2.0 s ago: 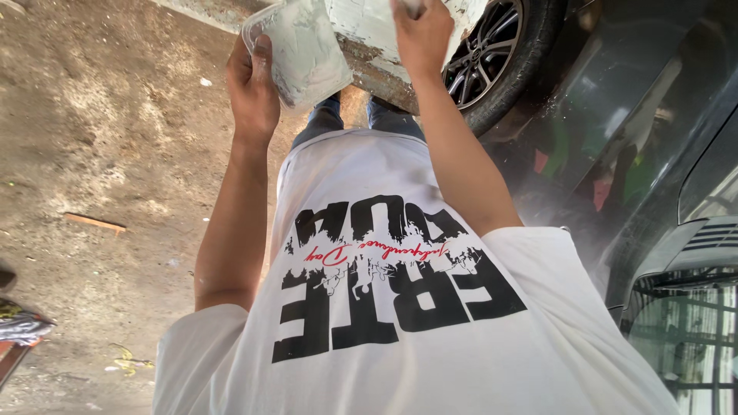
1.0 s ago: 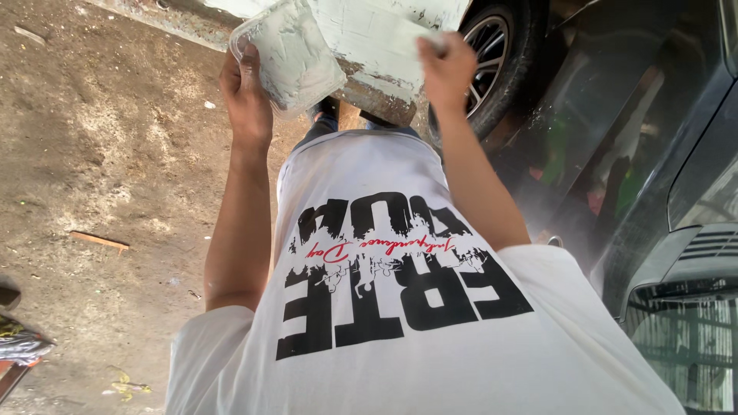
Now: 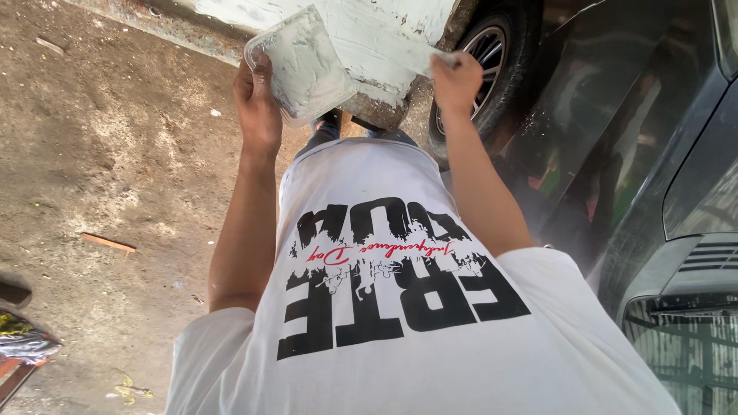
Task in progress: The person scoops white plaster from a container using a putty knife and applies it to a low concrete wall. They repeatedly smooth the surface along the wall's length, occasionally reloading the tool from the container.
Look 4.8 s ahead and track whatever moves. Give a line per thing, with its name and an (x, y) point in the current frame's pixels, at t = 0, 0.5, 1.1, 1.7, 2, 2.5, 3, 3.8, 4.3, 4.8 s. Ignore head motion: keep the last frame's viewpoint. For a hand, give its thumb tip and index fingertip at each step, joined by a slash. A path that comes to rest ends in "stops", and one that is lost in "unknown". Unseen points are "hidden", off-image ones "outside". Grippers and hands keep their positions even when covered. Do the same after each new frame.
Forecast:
clear plastic plaster container: (301, 66) (333, 65) (319, 74) (317, 78) (315, 75) (308, 78) (302, 78) (298, 82) (299, 79) (303, 71)
putty knife: (429, 60) (404, 63) (438, 48) (419, 48) (440, 59) (448, 62) (440, 62) (406, 41) (424, 47) (449, 65)
left hand: (264, 54)/(277, 42) (302, 52)/(320, 48) (288, 66)/(304, 59) (285, 69)/(301, 61) (284, 64)/(299, 59) (273, 68)/(292, 63) (269, 69)/(287, 63) (266, 71)/(281, 59) (263, 68)/(277, 54) (266, 65)/(283, 57)
right hand: (433, 54)/(438, 63) (408, 61)/(411, 53) (437, 39)/(441, 34) (418, 41)/(422, 44) (439, 52)/(443, 56) (453, 56)/(458, 63) (446, 55)/(451, 62) (404, 44)/(412, 52) (424, 45)/(433, 53) (457, 61)/(458, 70)

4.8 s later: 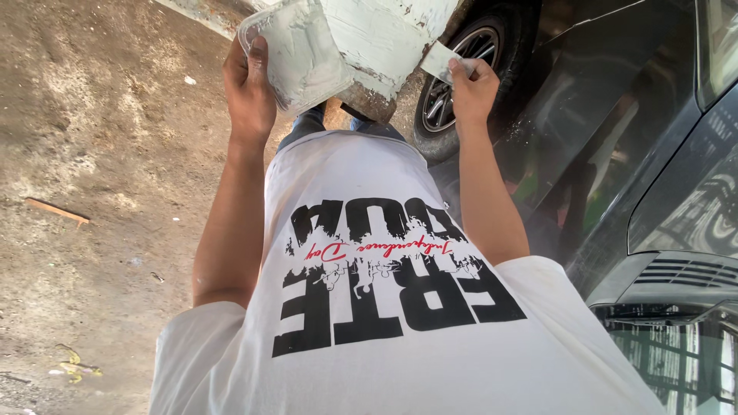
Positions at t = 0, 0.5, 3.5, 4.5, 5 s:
clear plastic plaster container: (297, 52) (298, 50) (296, 72) (295, 78) (291, 78)
left hand: (258, 40)/(276, 34) (257, 39)/(274, 33) (264, 57)/(279, 52) (260, 62)/(277, 56) (257, 65)/(273, 55)
right hand: (453, 61)/(453, 70) (445, 57)/(450, 68) outside unknown

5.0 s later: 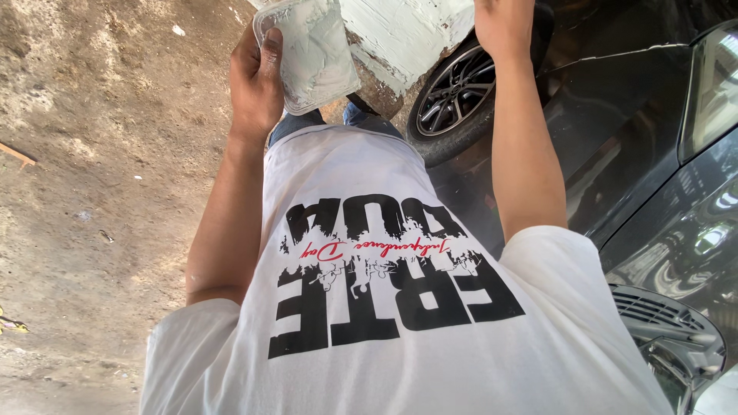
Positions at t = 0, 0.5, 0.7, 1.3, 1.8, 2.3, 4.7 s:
putty knife: hidden (466, 8) (450, 12) (447, 22) (426, 31) (432, 18) outside
left hand: (274, 32)/(291, 24) (280, 30)/(297, 24) (280, 29)/(295, 25) (269, 31)/(284, 27) (267, 28)/(282, 27) (266, 29)/(283, 35) (267, 17)/(284, 10)
right hand: outside (446, 10)/outside (445, 11)/outside (437, 17)/(441, 11) (427, 27)/(429, 19) (428, 12)/(429, 4) outside

